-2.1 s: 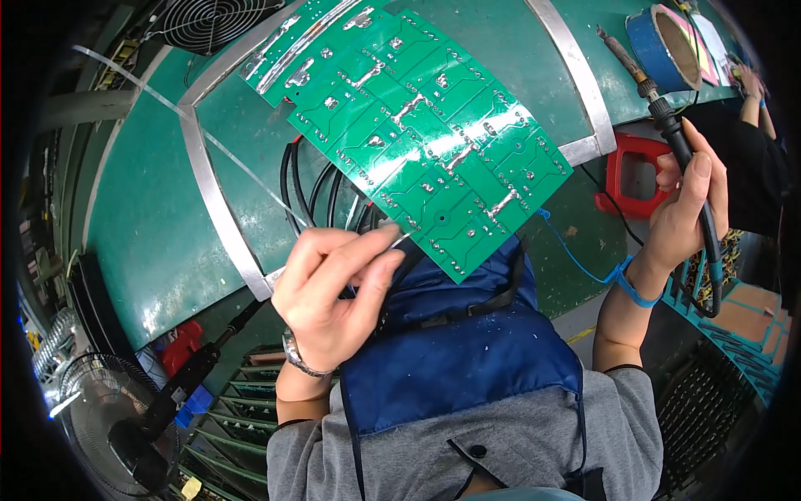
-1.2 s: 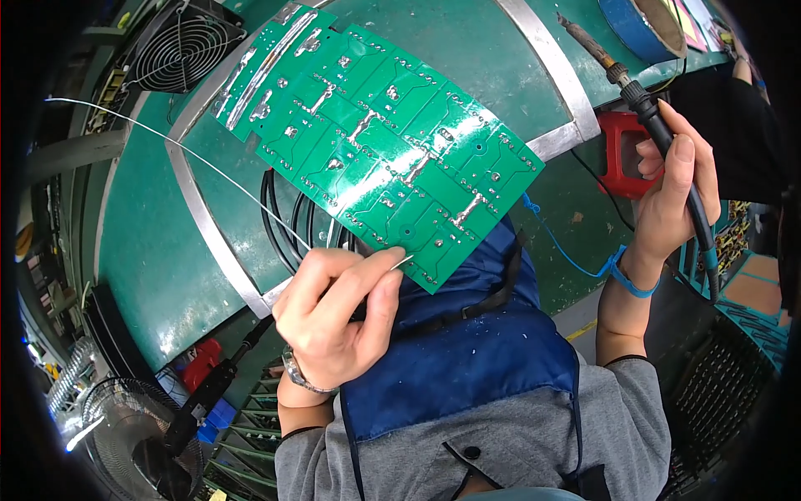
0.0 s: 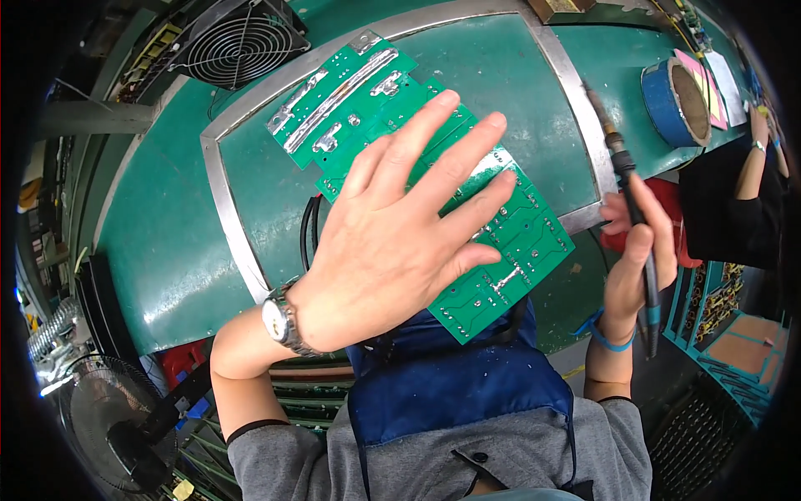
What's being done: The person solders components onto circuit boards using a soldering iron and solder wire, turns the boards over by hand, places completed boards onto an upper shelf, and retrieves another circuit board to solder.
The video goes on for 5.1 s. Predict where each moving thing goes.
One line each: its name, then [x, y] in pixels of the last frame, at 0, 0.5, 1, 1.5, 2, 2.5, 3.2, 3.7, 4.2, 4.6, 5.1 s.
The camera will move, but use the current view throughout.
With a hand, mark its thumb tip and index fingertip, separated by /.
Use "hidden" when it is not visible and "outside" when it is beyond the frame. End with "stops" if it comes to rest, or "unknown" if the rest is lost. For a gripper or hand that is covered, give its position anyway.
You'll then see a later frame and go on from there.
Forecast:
soldering iron: [623, 169] [591, 194] [588, 200] [590, 209] [655, 89] [640, 174] [621, 157] [623, 152] [628, 132] [714, 187] [709, 175]
green circuit board with black cables: [425, 182] [430, 189] [436, 183] [440, 175] [415, 92] [413, 178] [416, 174] [396, 165] [389, 163] [225, 152] [417, 130]
left hand: [470, 259]/[496, 191] [298, 120]/[287, 116] [311, 43]/[335, 56] [338, 63]/[352, 63] [232, 95]/[238, 63] [284, 269]/[247, 214] [250, 219]/[249, 148] [269, 227]/[263, 214] [271, 233]/[249, 204] unknown
right hand: [645, 225]/[637, 176] [559, 258]/[588, 211] [558, 253]/[585, 220] [568, 251]/[600, 220] [619, 146]/[656, 119] [578, 242]/[630, 213] [596, 216]/[623, 177] [591, 210]/[620, 167] [600, 188]/[620, 145] [707, 236]/[708, 192] [705, 203]/[699, 167]

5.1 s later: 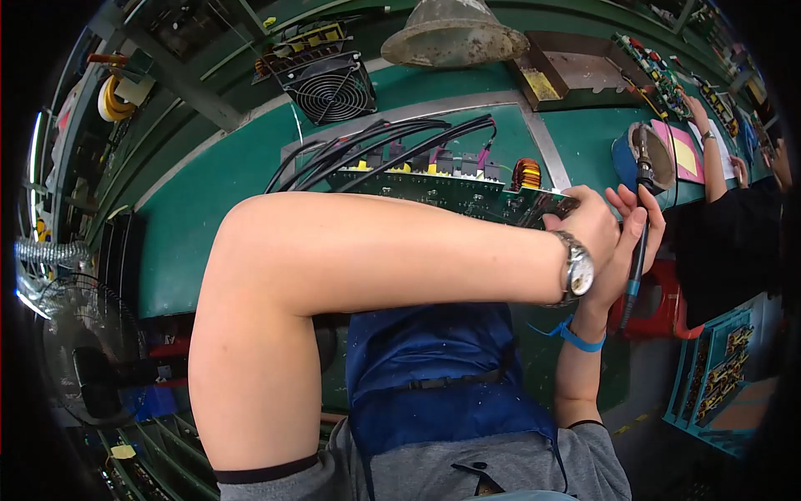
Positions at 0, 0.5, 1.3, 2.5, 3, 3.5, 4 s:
soldering iron: [646, 188] [598, 193] [586, 187] [590, 188] [590, 202] [586, 196] [532, 99]
green circuit board with black cables: [438, 182] [414, 192] [456, 198] [410, 192] [425, 218] [421, 216] [372, 277]
left hand: [575, 241]/[571, 228] [519, 235]/[549, 196] [426, 187]/[474, 152] [354, 128]/[359, 170] [427, 201]/[441, 179] [449, 206]/[441, 205] [378, 248]/[402, 257]
right hand: [643, 208]/[640, 188] [618, 226]/[605, 197] [580, 225]/[589, 200] [587, 228]/[595, 202] [583, 256]/[590, 228] [577, 253]/[586, 217] [525, 144]/[538, 110]

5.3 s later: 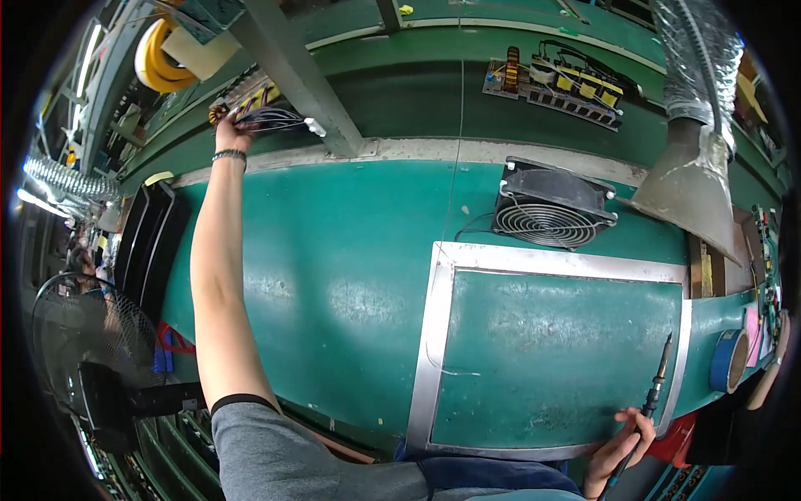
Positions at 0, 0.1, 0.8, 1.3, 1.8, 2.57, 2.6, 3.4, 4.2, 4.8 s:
green circuit board with black cables: [250, 100] [257, 101] [378, 74] stops
green circuit board with black cables: [557, 88] [557, 88] [557, 88] [595, 99] [534, 97] [519, 101] [515, 101] [485, 103] [436, 240] outside
left hand: [233, 110]/[242, 104] [236, 98]/[246, 92] [384, 90]/[392, 94] [537, 79]/[553, 80] [438, 84]/[460, 79] [424, 86]/[440, 81] [421, 89]/[436, 83] [417, 99]/[431, 82] [339, 105]/[348, 106] [473, 485]/[524, 457]
right hand: [638, 436]/[639, 414] [637, 434]/[638, 412] [637, 435]/[640, 413] [630, 444]/[634, 425] [627, 437]/[631, 418] [622, 427]/[629, 414] [623, 428]/[629, 414] [632, 435]/[634, 415] [633, 430]/[632, 416] [639, 426]/[644, 407]

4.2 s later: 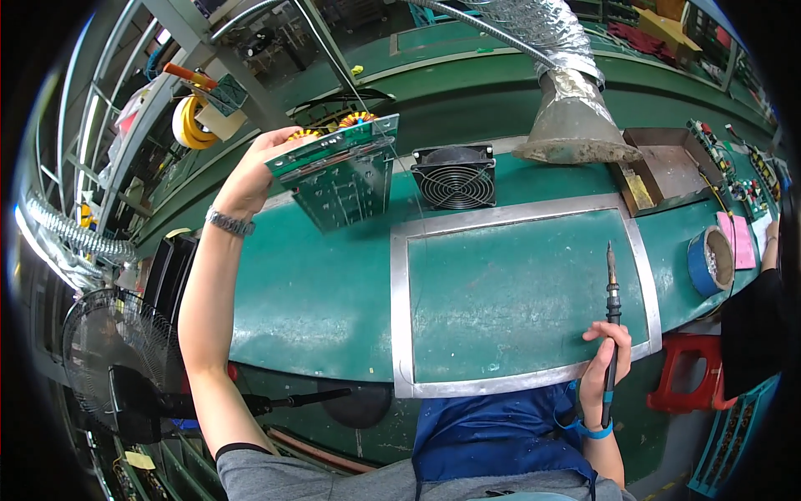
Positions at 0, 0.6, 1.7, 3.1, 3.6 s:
soldering iron: [613, 313] [625, 311] [663, 304] [725, 290] [680, 290]
solder wire: hidden hidden [426, 292] [405, 235] [406, 239]
green circuit board with black cables: [338, 169] [494, 387] [531, 331] stops
left hand: [306, 140]/[313, 142] [371, 280]/[416, 282] [451, 312]/[444, 306] [474, 261]/[475, 250] [471, 257]/[472, 247]
right hand: [610, 340]/[602, 327] [616, 336]/[613, 317] [674, 324]/[665, 302] [740, 304]/[738, 288] [706, 300]/[696, 287]

